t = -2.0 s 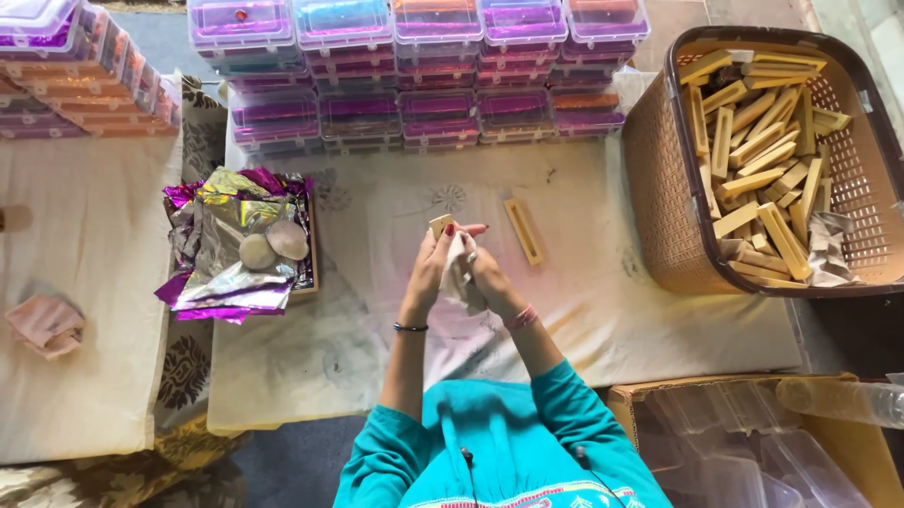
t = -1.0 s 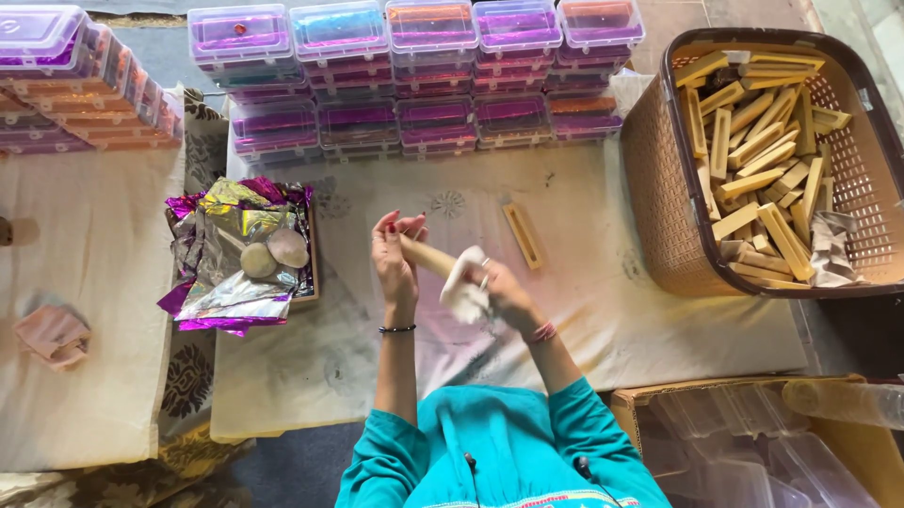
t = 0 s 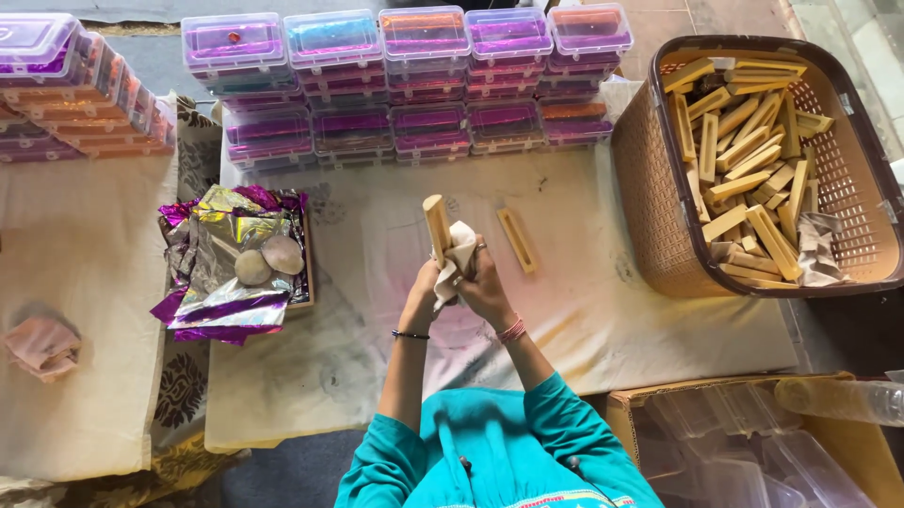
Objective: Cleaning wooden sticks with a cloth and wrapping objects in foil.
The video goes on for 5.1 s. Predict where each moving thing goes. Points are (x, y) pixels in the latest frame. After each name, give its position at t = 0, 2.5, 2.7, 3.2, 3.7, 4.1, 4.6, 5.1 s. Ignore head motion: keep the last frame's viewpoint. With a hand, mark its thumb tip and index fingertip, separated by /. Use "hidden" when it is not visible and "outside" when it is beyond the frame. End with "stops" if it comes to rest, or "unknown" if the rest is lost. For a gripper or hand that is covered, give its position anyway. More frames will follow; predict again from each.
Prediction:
grooved wooden stick: (441, 237) (387, 266) stops
grooved wooden stick: (516, 240) (476, 235) (459, 259) (434, 256) (443, 262) (444, 256) (480, 252) (459, 238)
off-white cleaning cloth: (455, 262) (481, 249) (467, 262) (457, 296) (467, 302) (471, 291) (512, 200) (486, 202)
left hand: (453, 257)/(462, 259) outside/(464, 487) (430, 217)/(413, 186) (402, 214)/(420, 202) (419, 228)/(424, 205) (417, 230)/(419, 205) (456, 241)/(467, 260) (422, 231)/(450, 239)
right hand: (451, 265)/(456, 243) (486, 235)/(474, 229) (470, 265)/(458, 246) (447, 278)/(440, 272) (465, 283)/(450, 284) (467, 280)/(457, 275) (518, 207)/(518, 199) (479, 228)/(484, 192)

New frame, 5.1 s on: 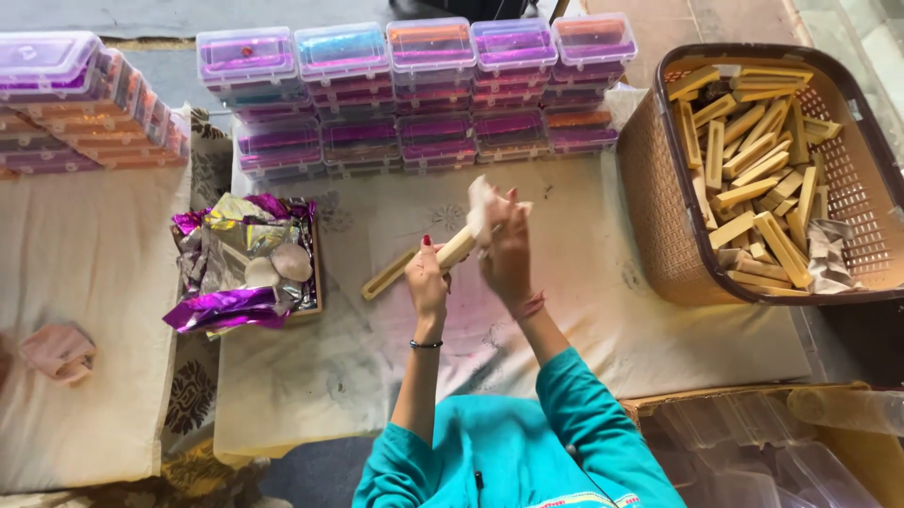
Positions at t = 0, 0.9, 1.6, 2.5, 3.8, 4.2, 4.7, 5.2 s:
grooved wooden stick: (460, 246) (487, 250) (465, 248) (459, 237) (501, 245) (485, 258) (453, 226) (496, 250)
off-white cleaning cloth: (487, 210) (498, 213) (469, 239) (469, 231) (555, 222) (516, 224) (456, 251) (509, 199)
left hand: (424, 239)/(453, 247) (489, 285)/(486, 250) (446, 254)/(462, 231) (440, 242)/(471, 237) (470, 255)/(464, 275) (465, 251)/(490, 253) (449, 248)/(458, 237) (482, 256)/(495, 252)
right hand: (480, 235)/(485, 200) (521, 194)/(504, 195) (476, 260)/(472, 230) (454, 270)/(468, 229) (548, 221)/(547, 206) (518, 237)/(516, 208) (461, 274)/(454, 241) (523, 192)/(503, 189)

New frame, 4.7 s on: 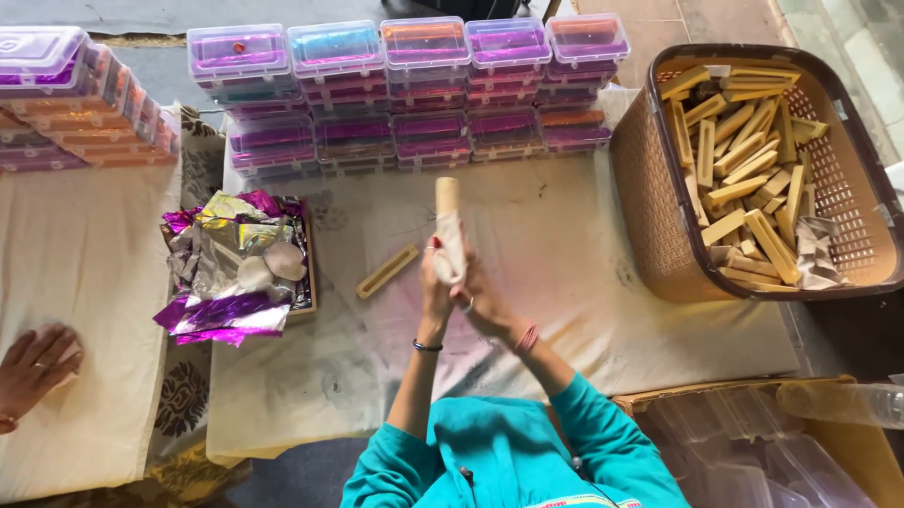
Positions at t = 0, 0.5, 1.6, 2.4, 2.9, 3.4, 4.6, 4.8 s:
grooved wooden stick: (387, 271) (387, 271) (387, 271) (387, 271) (396, 266) (432, 266) (433, 274) (433, 274)
grooved wooden stick: (448, 226) (491, 250) (452, 258) (386, 271) (388, 277) (427, 273) stops
off-white cleaning cloth: (451, 251) (503, 199) (489, 270) (551, 279) stops
left hand: (444, 248)/(452, 237) (476, 256)/(490, 252) (452, 248)/(448, 237) (400, 269)/(392, 250) (409, 275)/(399, 251) (452, 275)/(449, 254) (269, 318)/(267, 309) (272, 313)/(268, 311)
right hand: (456, 274)/(449, 241) (517, 193)/(497, 190) (511, 251)/(496, 257) (488, 307)/(499, 289) (472, 331)/(482, 306) (472, 330)/(482, 305) (461, 320)/(464, 303) (424, 318)/(422, 309)

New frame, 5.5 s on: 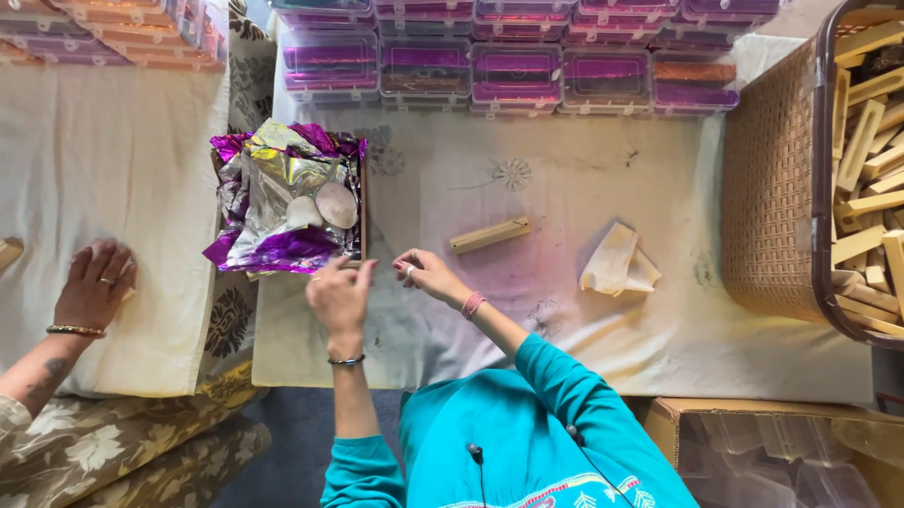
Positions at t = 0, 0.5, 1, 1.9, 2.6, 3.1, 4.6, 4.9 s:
purple and silver foil sheet: (282, 226) (286, 218) (288, 224) (328, 236) (341, 242) (470, 257) (498, 275) (502, 287)
left hand: (372, 265)/(359, 274) (312, 240)/(307, 238) (332, 249)/(330, 246) (305, 218)/(285, 189) (339, 226)/(338, 183) (385, 202)/(365, 173) (532, 314)/(522, 267) (528, 344)/(528, 292)
right hand: (399, 262)/(396, 263) (380, 259)/(374, 256) (357, 229)/(334, 242) (383, 236)/(362, 251) (369, 251)/(343, 258) (520, 275)/(515, 274) (538, 324)/(549, 302) (531, 251)/(531, 226)

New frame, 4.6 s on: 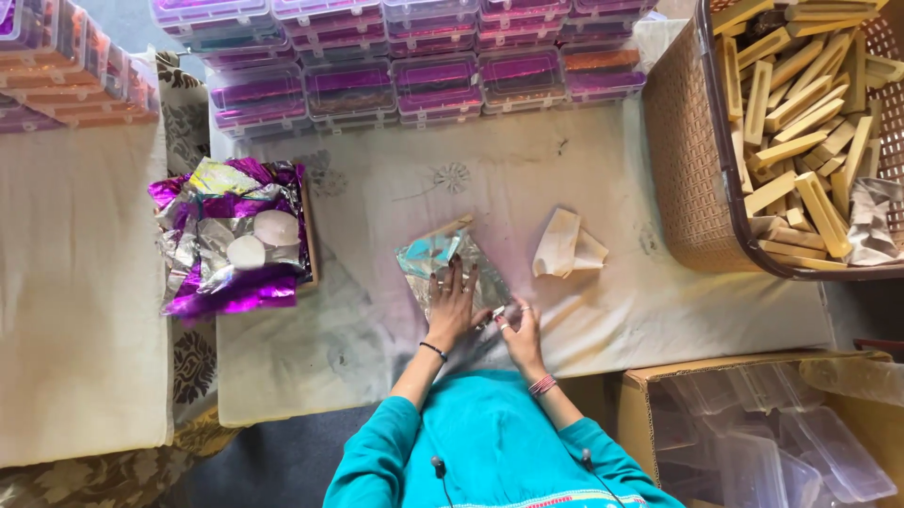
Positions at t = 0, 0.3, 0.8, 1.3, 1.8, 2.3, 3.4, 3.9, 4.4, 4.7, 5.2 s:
grooved wooden stick: (446, 233) (446, 233) (439, 230) (469, 220) (450, 244) (456, 245) (453, 255) (453, 258) hidden hidden hidden
grooved wooden stick: (445, 229) (445, 229) (439, 225) (469, 214) (450, 237) (456, 238) (453, 249) (453, 251) hidden hidden hidden
purple and silver foil sheet: (451, 277) (457, 287) (435, 288) (458, 240) (453, 244) (452, 246) (448, 242) stops
left hand: (490, 309)/(472, 265) (491, 338)/(482, 288) (468, 338)/(444, 278) (488, 275)/(465, 219) (435, 271)/(412, 239) (432, 257)/(429, 234) (448, 292)/(424, 250) (436, 272)/(433, 264) (428, 249)/(423, 248) (428, 251)/(419, 243) (420, 256)/(378, 239)
right hand: (496, 317)/(504, 295) (474, 247)/(470, 223) (463, 237)/(450, 217) (490, 231)/(481, 210) (475, 246)/(458, 225) (492, 247)/(478, 227) (485, 256)/(478, 240) (483, 256)/(476, 241) (486, 246)/(484, 241) stops

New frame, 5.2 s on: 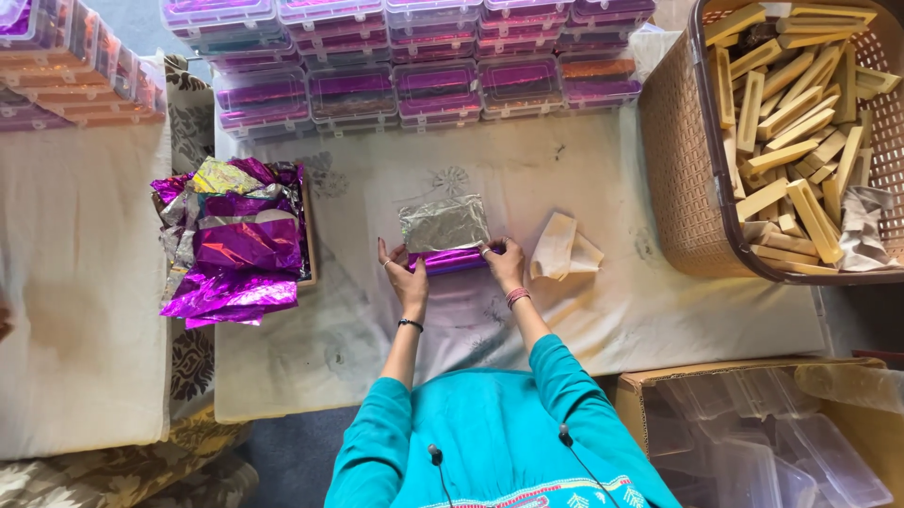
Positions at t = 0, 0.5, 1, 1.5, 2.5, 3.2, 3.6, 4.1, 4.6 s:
purple and silver foil sheet: (446, 236) (452, 237) (452, 243) (454, 244) (451, 248) (454, 259) (457, 255) (454, 263) (449, 265)
left hand: (421, 256)/(379, 238) (437, 268)/(434, 244) (449, 275)/(456, 261) (445, 279)/(453, 260) (443, 279)/(449, 264) (436, 277)/(401, 250) (434, 278)/(409, 246) (432, 277)/(435, 275) (426, 274)/(424, 268)
right hand: (481, 245)/(489, 247) (480, 253)/(484, 250) (488, 254)/(488, 250) (475, 286)/(472, 262) (479, 256)/(477, 244) (480, 275)/(483, 252) (484, 278)/(484, 254) (490, 275)/(490, 256) (483, 273)/(483, 257)

